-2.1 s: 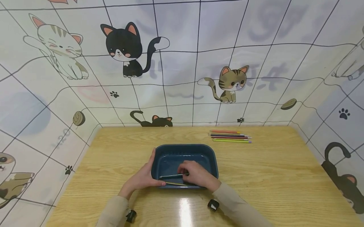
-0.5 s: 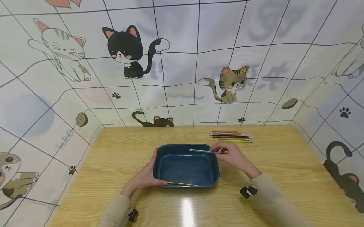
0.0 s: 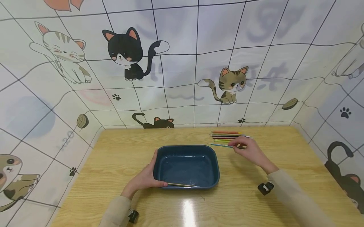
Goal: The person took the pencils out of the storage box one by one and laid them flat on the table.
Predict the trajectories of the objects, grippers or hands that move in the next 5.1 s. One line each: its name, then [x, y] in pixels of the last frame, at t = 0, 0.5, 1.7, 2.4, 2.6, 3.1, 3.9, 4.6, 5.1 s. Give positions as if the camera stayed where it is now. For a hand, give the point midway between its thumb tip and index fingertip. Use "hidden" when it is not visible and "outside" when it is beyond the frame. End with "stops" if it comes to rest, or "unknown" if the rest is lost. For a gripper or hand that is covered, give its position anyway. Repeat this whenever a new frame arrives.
light blue pencil: [225, 146] [231, 145] [232, 143] [236, 143] stops
right hand: [233, 146] [238, 145] [240, 143] [236, 142] [230, 143] [217, 150] [201, 164] [182, 176] [175, 182]

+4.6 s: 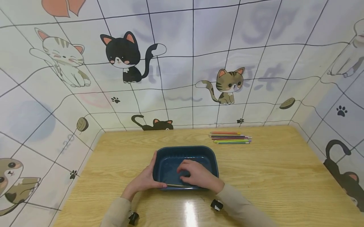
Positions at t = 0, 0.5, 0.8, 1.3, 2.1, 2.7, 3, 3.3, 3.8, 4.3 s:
yellow pencil: [181, 186] [181, 186] [175, 185] [175, 180] [176, 172] [182, 164] [191, 162] [199, 162] [211, 162] [222, 157]
right hand: [181, 177] [174, 183] [176, 184] [176, 186] [176, 173] [183, 165] [192, 163] [200, 163] [214, 163] [224, 157]

